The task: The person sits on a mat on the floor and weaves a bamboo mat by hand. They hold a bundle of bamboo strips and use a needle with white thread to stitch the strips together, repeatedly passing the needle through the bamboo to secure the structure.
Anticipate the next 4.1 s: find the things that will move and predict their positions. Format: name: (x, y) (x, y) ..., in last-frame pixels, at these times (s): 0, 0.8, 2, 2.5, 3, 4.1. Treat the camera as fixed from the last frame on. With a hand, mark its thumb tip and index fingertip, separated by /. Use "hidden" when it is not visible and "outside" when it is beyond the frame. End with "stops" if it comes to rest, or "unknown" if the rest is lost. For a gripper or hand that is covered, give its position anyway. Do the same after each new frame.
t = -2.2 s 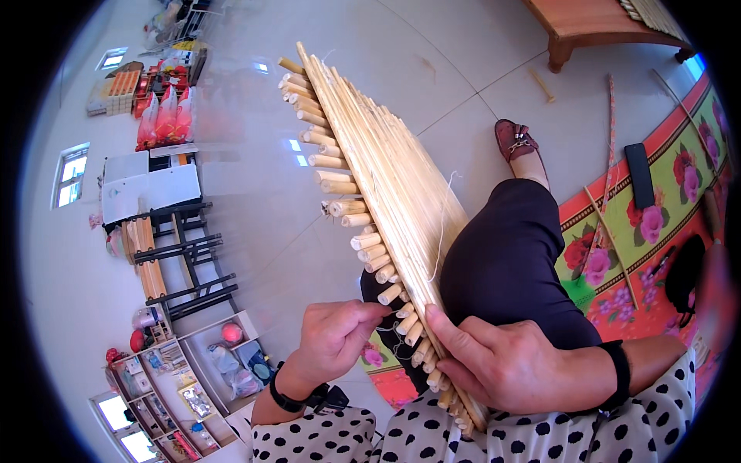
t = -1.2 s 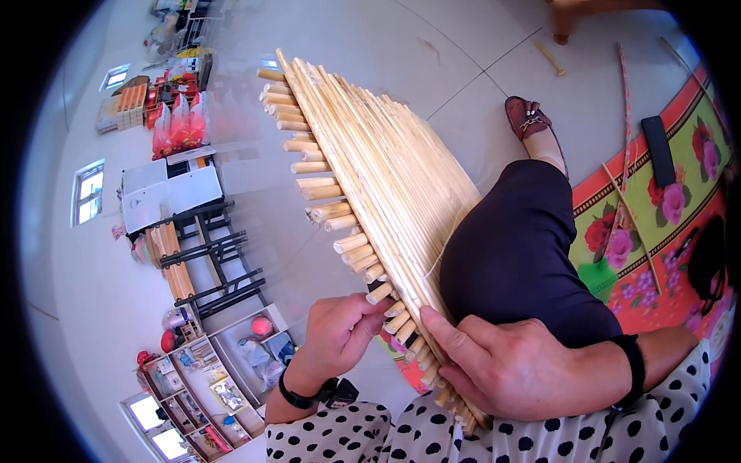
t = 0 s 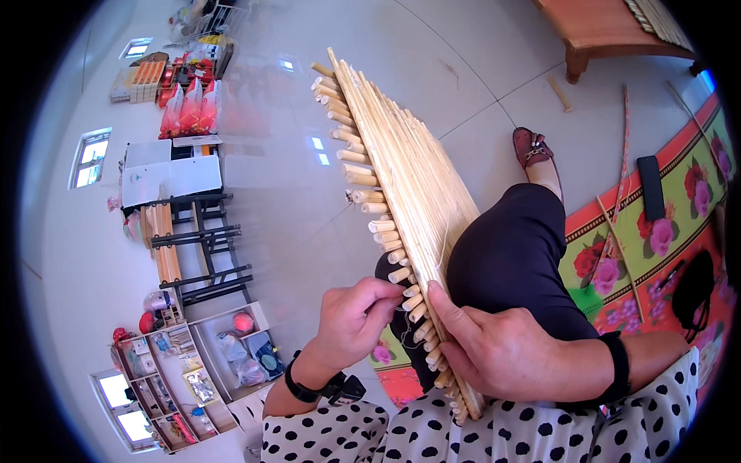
stitched bamboo mat: (410, 208) (412, 208) (410, 241) (375, 263) (209, 225) (491, 208)
needle with white thread: (408, 293) (446, 274) (430, 259) hidden hidden hidden
left hand: (393, 298)/(397, 292) (407, 291)/(387, 290) (379, 187)/(317, 150) (296, 200)/(252, 182) (228, 309)/(220, 289) (437, 304)/(422, 283)
right hand: (454, 350)/(437, 284) (448, 349)/(440, 286) (446, 358)/(440, 293) (447, 386)/(443, 347) (407, 387)/(401, 314) (521, 146)/(571, 165)

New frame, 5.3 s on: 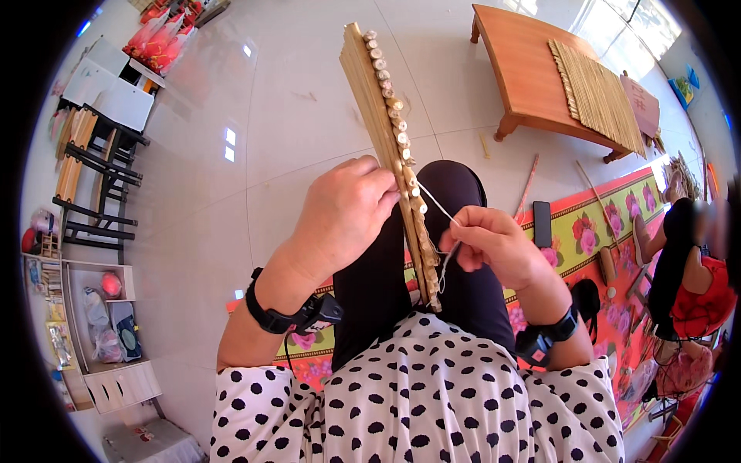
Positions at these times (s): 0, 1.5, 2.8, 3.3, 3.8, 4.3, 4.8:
stitched bamboo mat: (394, 156) (388, 132) (388, 139) (390, 135) (390, 123) (376, 116) (371, 115)
needle with white thread: (440, 208) (392, 210) (396, 207) (374, 210) (299, 231) (318, 227) (326, 234)
left hand: (393, 193)/(390, 187) (317, 231)/(296, 232) (379, 225)/(357, 222) (365, 218)/(360, 196) (284, 217)/(283, 220) (322, 230)/(318, 225) (330, 239)/(326, 238)
right hand: (452, 229)/(450, 239) (418, 201)/(439, 211) (406, 210)/(422, 210) (405, 213)/(420, 203) (401, 215)/(416, 202) (393, 222)/(407, 206) (394, 234)/(407, 202)

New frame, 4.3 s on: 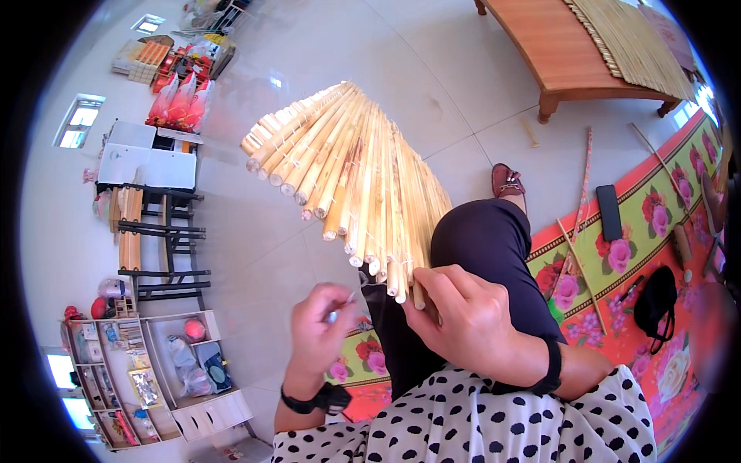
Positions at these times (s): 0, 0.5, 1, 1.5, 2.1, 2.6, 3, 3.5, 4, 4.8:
stitched bamboo mat: (365, 185) (362, 182) (355, 187) (359, 185) (373, 201) (379, 193) (377, 197) (386, 215) stops
needle with white thread: (348, 300) (352, 313) (350, 311) (351, 306) (387, 302) (392, 281) (384, 275) (357, 331) (429, 327) (302, 333)
left hand: (353, 302)/(348, 298) (356, 317)/(354, 316) (306, 311)/(314, 330) (310, 318)/(320, 331) (375, 338)/(376, 339) (380, 304)/(388, 313) (370, 292)/(370, 298) (322, 341)/(348, 349) (292, 297)/(282, 291) (279, 326)/(285, 317)
right hand: (413, 298)/(423, 283) (414, 312)/(422, 278) (407, 316)/(410, 271) (411, 302)/(404, 263) (431, 276)/(432, 247) (449, 264)/(456, 235) (458, 263)/(454, 227) (421, 350)/(396, 318) (452, 341)/(428, 287) (502, 269)/(493, 234)

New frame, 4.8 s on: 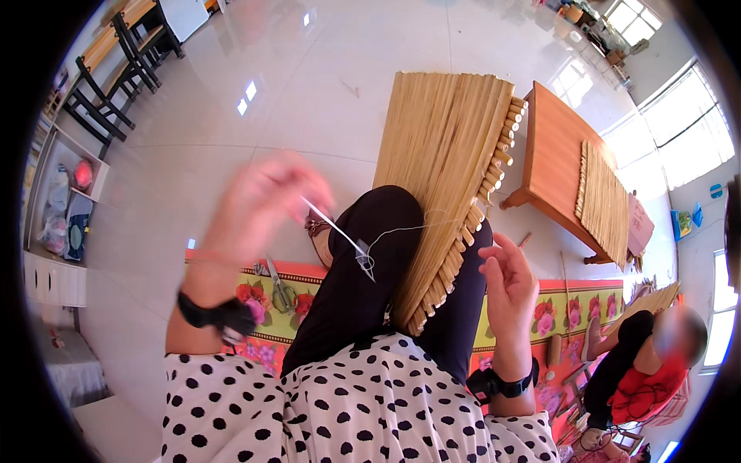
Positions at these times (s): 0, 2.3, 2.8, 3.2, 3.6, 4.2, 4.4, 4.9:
stitched bamboo mat: (440, 179) (455, 166) (448, 165) stops
needle with white thread: (322, 215) (321, 275) (447, 221) (450, 214) (451, 211) stops
left hand: (305, 192)/(315, 188) (188, 186)/(215, 198) (420, 218)/(422, 216) (418, 216)/(421, 211) (415, 215)/(426, 206) stops
right hand: (484, 260)/(489, 236) (445, 240)/(468, 215) (447, 248)/(470, 227) (448, 244)/(468, 230) (450, 244)/(469, 231) (450, 244)/(468, 231) (450, 244)/(469, 234) (449, 244)/(469, 237)

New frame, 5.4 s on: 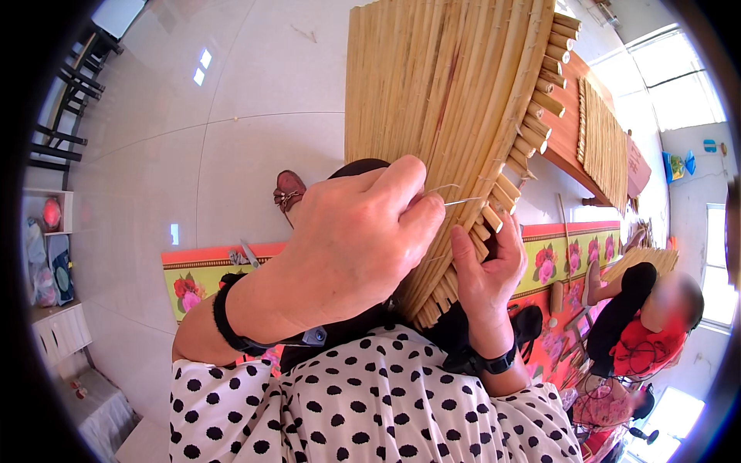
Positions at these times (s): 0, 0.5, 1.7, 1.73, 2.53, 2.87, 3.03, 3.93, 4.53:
stitched bamboo mat: (445, 133) (446, 134) (446, 134) (446, 134) (405, 116) (360, 109) (358, 109) (365, 101) (369, 100)
needle with white thread: (461, 201) (459, 201) (460, 201) (460, 201) (396, 210) (320, 229) (312, 235) hidden hidden
left hand: (401, 216)/(425, 202) (404, 212)/(424, 199) (404, 211)/(424, 199) (404, 212)/(424, 199) (361, 214)/(377, 210) (305, 235)/(311, 227) (301, 241)/(303, 232) (302, 236)/(313, 226) (311, 229)/(316, 223)
right hand: (454, 229)/(476, 211) (453, 229)/(476, 214) (453, 228)/(477, 214) (454, 229)/(477, 214) (411, 243)/(435, 188) (368, 271)/(392, 199) (367, 269)/(392, 197) (368, 270)/(391, 190) (373, 274)/(397, 186)

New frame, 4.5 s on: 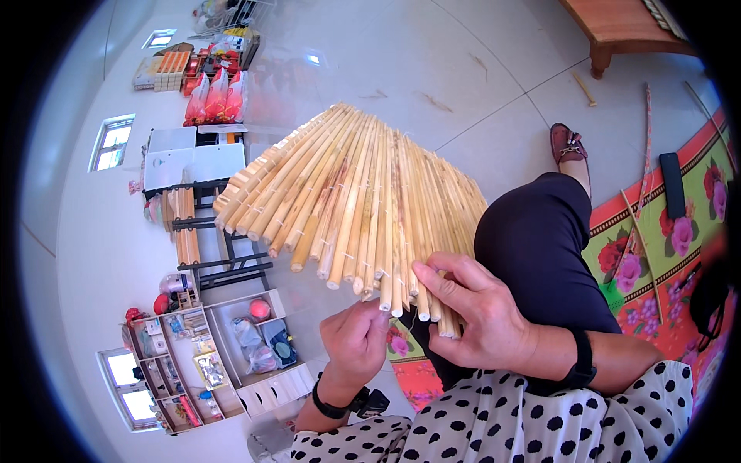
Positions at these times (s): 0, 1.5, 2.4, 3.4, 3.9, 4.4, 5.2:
stitched bamboo mat: (366, 208) (374, 191) (393, 206) (416, 176) stops
left hand: (385, 308)/(384, 304) (412, 290)/(413, 282) (427, 291)/(413, 287) (424, 301)/(418, 285) (428, 292)/(418, 279) stops
right hand: (440, 329)/(419, 263) (445, 302)/(446, 261) (459, 293)/(455, 258) (479, 276)/(476, 246) (484, 271)/(486, 253) stops

